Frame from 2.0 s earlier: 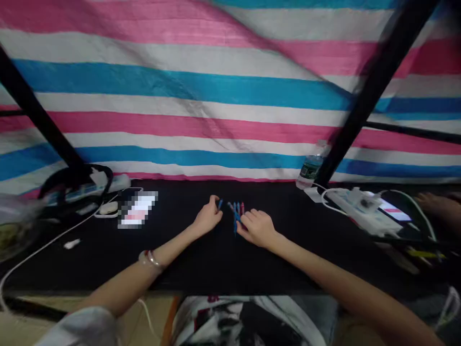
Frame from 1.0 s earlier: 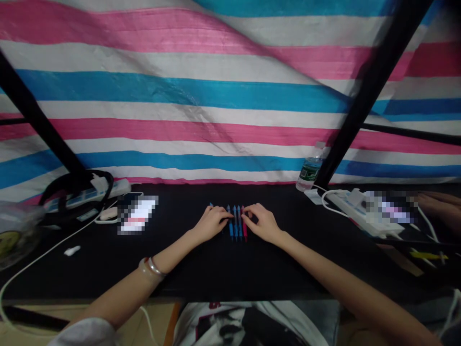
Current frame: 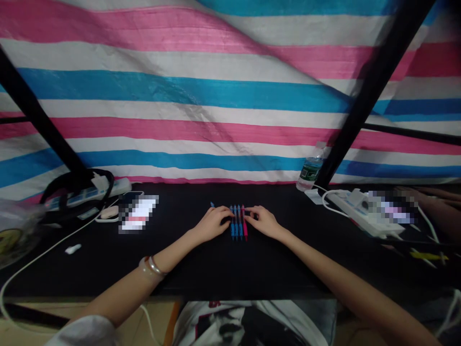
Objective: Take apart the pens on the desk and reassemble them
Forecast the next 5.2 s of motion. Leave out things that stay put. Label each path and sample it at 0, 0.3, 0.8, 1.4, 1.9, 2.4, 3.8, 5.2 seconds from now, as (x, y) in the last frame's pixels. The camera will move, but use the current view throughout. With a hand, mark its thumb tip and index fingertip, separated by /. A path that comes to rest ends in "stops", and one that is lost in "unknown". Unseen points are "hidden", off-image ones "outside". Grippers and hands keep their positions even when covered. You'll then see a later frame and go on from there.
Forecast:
blue pen: (213, 206) (213, 205) (218, 222) (229, 198) (235, 213) (230, 217) (235, 210) (236, 209)
left hand: (229, 222)/(236, 217) (229, 220)/(235, 216) (218, 214)/(216, 201) (224, 206)/(225, 190) (228, 210)/(231, 209) (233, 218)/(237, 216) (232, 211)/(231, 211) (233, 212)/(232, 213)
right hand: (246, 217)/(243, 211) (245, 216)/(243, 211) (245, 216)/(243, 211) (249, 211)/(245, 206) (252, 208)/(246, 201) (250, 212)/(240, 201) (251, 211)/(242, 207) (248, 212)/(242, 207)

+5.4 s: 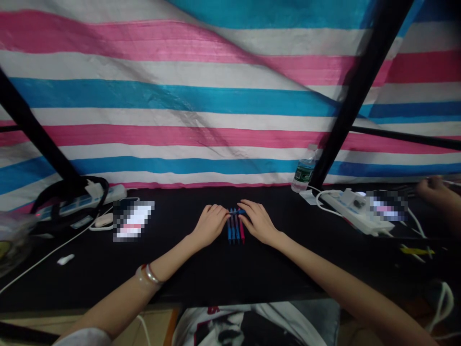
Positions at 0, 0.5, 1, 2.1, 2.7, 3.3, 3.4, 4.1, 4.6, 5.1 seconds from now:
blue pen: (233, 213) (234, 213) (222, 212) (215, 210) (214, 211) (214, 209) (214, 209) (220, 210) (228, 212) (225, 213)
left hand: (229, 216)/(229, 217) (229, 216)/(229, 217) (225, 210)/(226, 212) (219, 205)/(219, 206) (220, 205)/(219, 206) (218, 205)/(218, 205) (219, 204)/(219, 206) (224, 213)/(222, 212) (227, 217)/(224, 215) (226, 217)/(224, 213)
right hand: (242, 217)/(237, 207) (248, 214)/(241, 212) (255, 208)/(255, 204) (255, 202)/(255, 201) (255, 202)/(255, 202) (254, 202)/(254, 202) (254, 203)/(254, 202) (252, 209)/(250, 205) (251, 211)/(246, 207) (252, 211)/(246, 207)

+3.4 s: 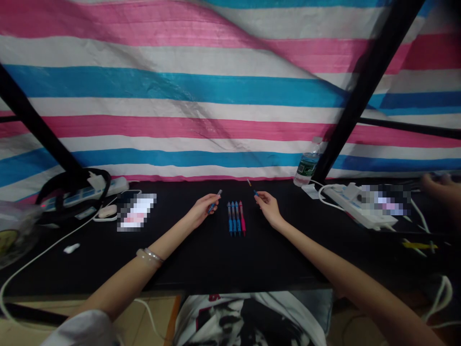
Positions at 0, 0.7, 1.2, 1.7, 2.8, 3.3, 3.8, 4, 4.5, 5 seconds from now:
blue pen: (215, 202) (221, 203) (229, 205) (226, 205) (230, 208) stops
left hand: (219, 197)/(220, 198) (225, 206)/(223, 205) (228, 209)/(225, 207) (227, 209)/(224, 206) (229, 210)/(229, 209) (230, 211)/(230, 210) (229, 207)/(228, 207) stops
right hand: (255, 196)/(255, 195) (253, 202)/(251, 198) (252, 204)/(247, 200) (253, 204)/(247, 200) (245, 211)/(240, 207) (244, 212)/(238, 207) (252, 204)/(248, 202) (253, 203)/(249, 204) (252, 203)/(252, 211) (249, 204)/(255, 217)

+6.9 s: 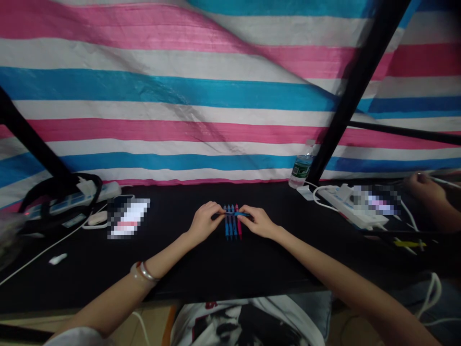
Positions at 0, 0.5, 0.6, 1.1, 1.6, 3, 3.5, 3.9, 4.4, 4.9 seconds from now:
blue pen: (230, 213) (228, 210) (226, 208) (227, 208) (217, 205) (221, 212) (219, 211) (213, 215) (216, 223) (221, 223)
left hand: (224, 214)/(224, 216) (226, 213)/(224, 209) (223, 208)/(219, 196) (226, 208)/(220, 195) (217, 202)/(204, 187) (222, 205)/(216, 192) (218, 203)/(212, 190) (216, 206)/(210, 195) (221, 216)/(220, 205) (222, 217)/(221, 207)
right hand: (240, 217)/(239, 219) (239, 215)/(239, 219) (240, 214)/(238, 215) (237, 219)/(235, 214) (241, 212)/(239, 207) stops

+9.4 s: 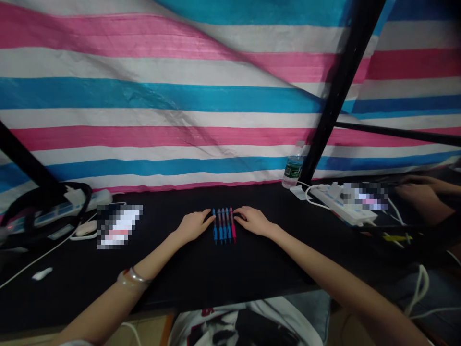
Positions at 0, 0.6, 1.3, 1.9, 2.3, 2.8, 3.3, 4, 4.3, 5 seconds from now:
blue pen: (215, 226) (215, 226) (214, 215) (208, 212) (207, 212) hidden hidden (204, 240) (204, 240) hidden
blue pen: (220, 226) (220, 226) (220, 224) (212, 211) (211, 211) hidden hidden (208, 239) stops
blue pen: (224, 226) (224, 226) (224, 225) (216, 212) (214, 211) hidden hidden (212, 235) stops
blue pen: (228, 226) (228, 226) (229, 226) (219, 227) (218, 227) stops
pink pen: (233, 225) (233, 225) (233, 225) (233, 225) (232, 223) (231, 216) (229, 214) (223, 213) stops
left hand: (215, 217)/(212, 210) (215, 217)/(211, 210) (231, 241)/(234, 220) (226, 232)/(223, 227) (224, 230)/(221, 227) (219, 227)/(219, 225) (222, 223)/(221, 203) (221, 215)/(220, 214) (219, 213)/(216, 214) (222, 216)/(217, 221)
right hand: (236, 218)/(233, 214) (235, 217)/(232, 214) (234, 221)/(231, 212) (234, 223)/(230, 216) (227, 241)/(226, 225) (232, 226)/(233, 218) (234, 221)/(237, 221) (234, 216)/(226, 210) (238, 213)/(227, 205) (238, 214)/(229, 210)

